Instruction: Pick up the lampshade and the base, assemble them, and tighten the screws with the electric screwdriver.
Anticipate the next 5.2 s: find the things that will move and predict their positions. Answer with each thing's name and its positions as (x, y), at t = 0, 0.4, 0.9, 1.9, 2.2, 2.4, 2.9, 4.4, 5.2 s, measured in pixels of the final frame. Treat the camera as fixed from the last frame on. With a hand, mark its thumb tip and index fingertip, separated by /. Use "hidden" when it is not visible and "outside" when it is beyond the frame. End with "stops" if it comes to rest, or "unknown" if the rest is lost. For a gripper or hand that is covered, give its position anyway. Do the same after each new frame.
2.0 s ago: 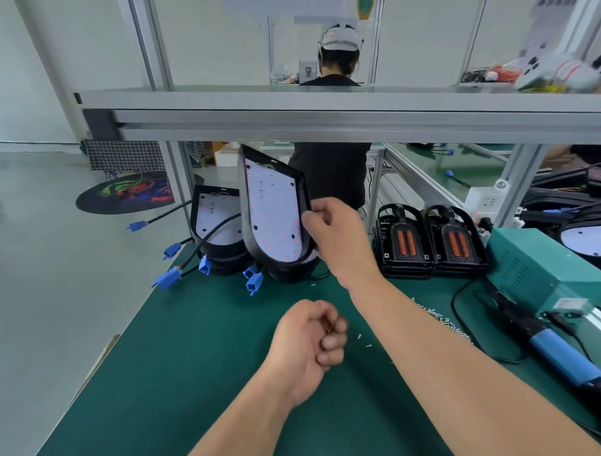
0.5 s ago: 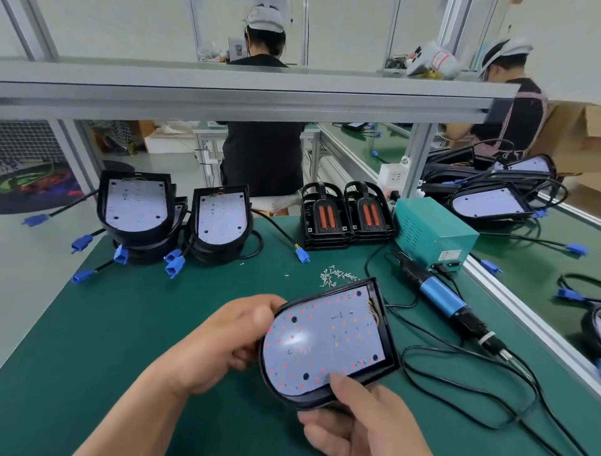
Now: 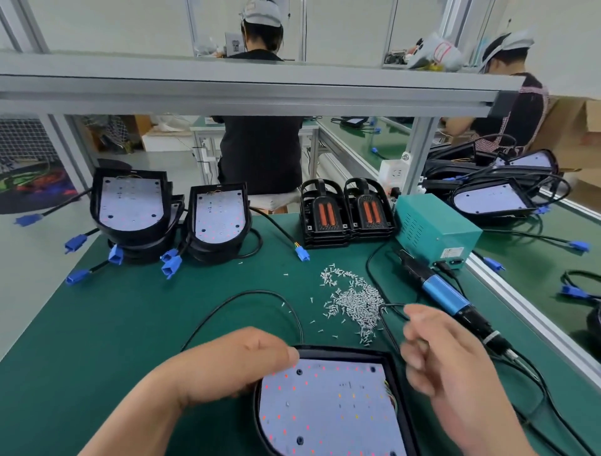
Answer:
black lamp base with white LED board: (331, 406) (339, 402) (335, 381) (335, 421) stops
black lampshade with orange strips: (325, 210) (325, 210) (324, 210) (338, 206) (327, 222) (333, 221) (342, 220) (300, 424) (349, 423)
black lampshade with orange strips: hidden hidden hidden (324, 211) (318, 229) (321, 229) (326, 235) (331, 238) (331, 238)
left hand: (297, 353)/(255, 359) (299, 367)/(289, 375) (295, 370)/(288, 371) (291, 363)/(287, 374) (290, 364)/(285, 374) (291, 364)/(286, 374) (292, 364)/(286, 375) (286, 363)/(280, 379) (287, 374)/(279, 380)
right hand: (407, 322)/(400, 326) (327, 213)/(332, 215) (315, 185)/(329, 191) (338, 175)/(340, 183) (319, 195)/(329, 201) (328, 190)/(334, 194) (333, 189)/(337, 193) (290, 413)/(309, 412) (359, 310)/(350, 300)

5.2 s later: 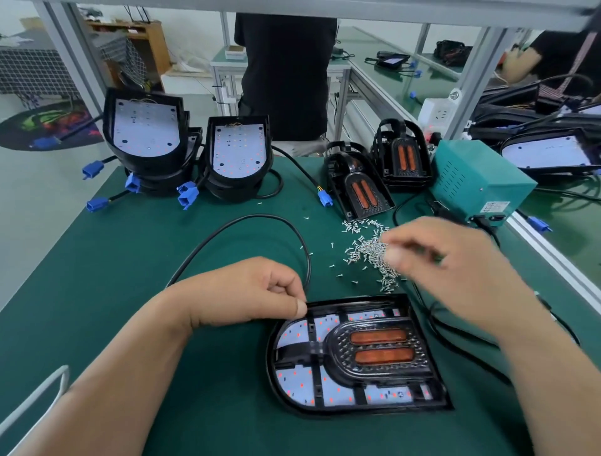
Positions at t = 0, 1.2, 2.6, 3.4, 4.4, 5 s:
blue and black electric screwdriver: (446, 214) (477, 249) (432, 193) (441, 200) (467, 207) (462, 208)
left hand: (304, 311)/(295, 316) (355, 306)/(349, 307) (334, 239)/(347, 251) (341, 266)/(348, 260) (347, 272)/(357, 264) (350, 273)/(352, 264)
right hand: (389, 252)/(379, 242) (463, 262)/(493, 256) (446, 151)/(420, 180) (463, 157)/(424, 180) (476, 168)/(469, 177) (469, 172)/(462, 177)

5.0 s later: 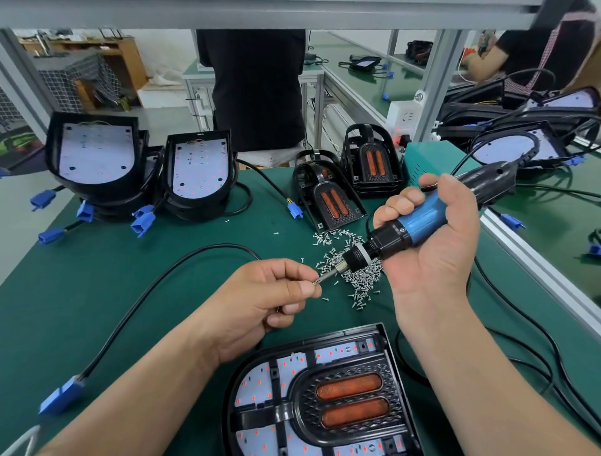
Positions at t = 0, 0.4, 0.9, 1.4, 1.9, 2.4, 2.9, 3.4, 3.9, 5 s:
black lamp base with white LED board: (319, 401) (319, 401) (319, 401) (319, 401) (320, 403) (322, 399) (325, 397) (325, 396) (324, 409) (333, 383)
black lampshade with orange strips: (330, 401) (330, 401) (330, 401) (330, 401) (330, 400) (330, 392) (331, 388) (332, 385) (333, 395) (339, 372)
blue and black electric screwdriver: (425, 216) (417, 218) (412, 225) (439, 219) (481, 212) (448, 219) (436, 228) (418, 230) (440, 228) (422, 211)
handful of small silver screws: (313, 284) (316, 286) (314, 284) (281, 302) (296, 316) (295, 318) (304, 323) (303, 326) (302, 329) (307, 295)
left hand: (314, 294)/(316, 284) (316, 297)/(316, 287) (313, 294)/(311, 285) (309, 274)/(296, 292) (333, 340)/(318, 342) (330, 334)/(316, 338) (331, 336)/(314, 340) (332, 336)/(315, 341) (334, 349)/(315, 346) (295, 265)/(307, 284)
right hand: (427, 179)/(421, 185) (420, 176)/(415, 184) (423, 181)/(410, 201) (460, 175)/(435, 192) (496, 168)/(461, 180) (450, 177)/(423, 190) (425, 181)/(405, 194) (408, 192)/(387, 207) (437, 203)/(390, 193) (430, 171)/(416, 182)

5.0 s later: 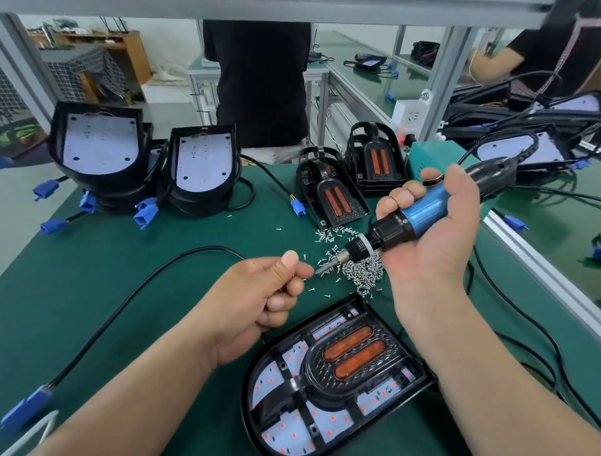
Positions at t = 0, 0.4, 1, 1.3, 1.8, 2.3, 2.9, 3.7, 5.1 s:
blue and black electric screwdriver: (427, 209) (424, 211) (426, 211) (424, 212) (409, 214) (428, 214) (415, 213) (410, 218) (332, 266)
handful of small silver screws: (309, 291) (310, 280) (311, 278) (312, 279) (310, 281) (316, 283) hidden hidden hidden
left hand: (298, 260)/(309, 280) (303, 284)/(309, 283) (307, 288)/(312, 278) (308, 290)/(312, 280) (316, 293)/(308, 279) (317, 294)/(312, 282) (318, 297)/(312, 288) (290, 327)/(287, 338) (293, 330)/(277, 351)
right hand: (437, 168)/(422, 179) (432, 173)/(418, 182) (434, 173)/(420, 183) (431, 173)/(418, 183) (425, 171)/(406, 185) (444, 171)/(425, 185) (432, 167)/(410, 182) (417, 170)/(391, 185) (324, 249)/(302, 238)

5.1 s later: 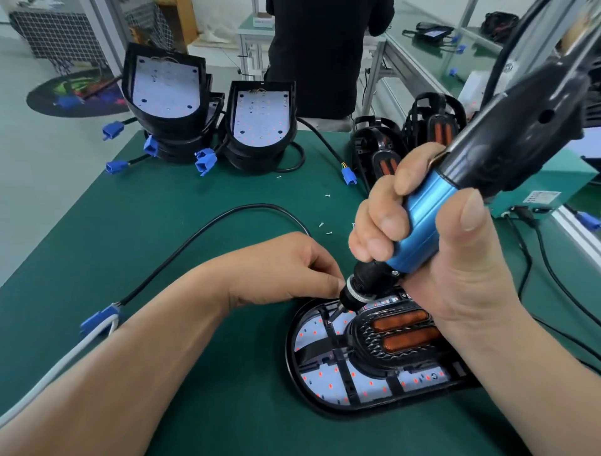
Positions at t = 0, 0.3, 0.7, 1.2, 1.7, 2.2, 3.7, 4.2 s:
blue and black electric screwdriver: (428, 216) (430, 222) (483, 188) (496, 184) (507, 182) (504, 182) (485, 214) (460, 233)
left hand: (343, 291)/(330, 306) (339, 289)/(333, 304) (329, 257)/(348, 265) (338, 230)/(342, 240) (342, 239)/(362, 238) (360, 254)/(372, 245) (363, 287)/(354, 295) (365, 285)/(355, 296)
right hand: (433, 192)/(388, 189) (399, 207)/(372, 187) (504, 136)/(476, 141) (521, 138)/(501, 146) (530, 135)/(512, 143) (528, 135)/(510, 142) (514, 157)/(462, 173) (476, 183)/(420, 191)

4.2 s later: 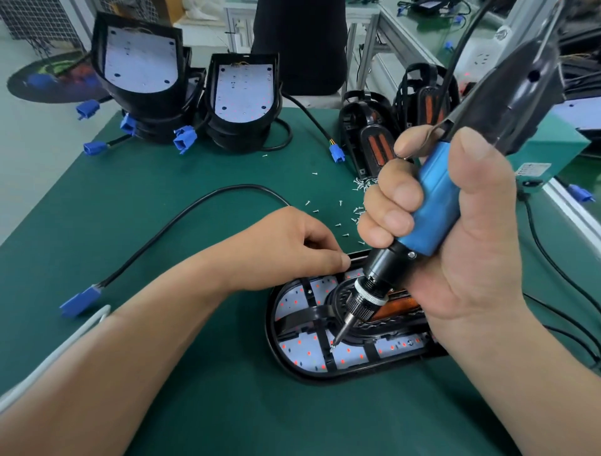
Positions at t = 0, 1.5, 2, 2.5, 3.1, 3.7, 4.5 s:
black lampshade with orange strips: (362, 311) (363, 311) (366, 299) stops
blue and black electric screwdriver: (437, 197) hidden hidden (517, 158) (512, 159) (511, 157) (504, 157)
handful of small silver screws: hidden hidden hidden (311, 234) (321, 228) (327, 229) (336, 231)
left hand: (349, 260)/(338, 272) (353, 261)/(340, 273) (305, 226)/(328, 222) (321, 219)/(337, 219) (338, 212)/(353, 216) (346, 224)/(351, 218) (352, 234)/(355, 222)

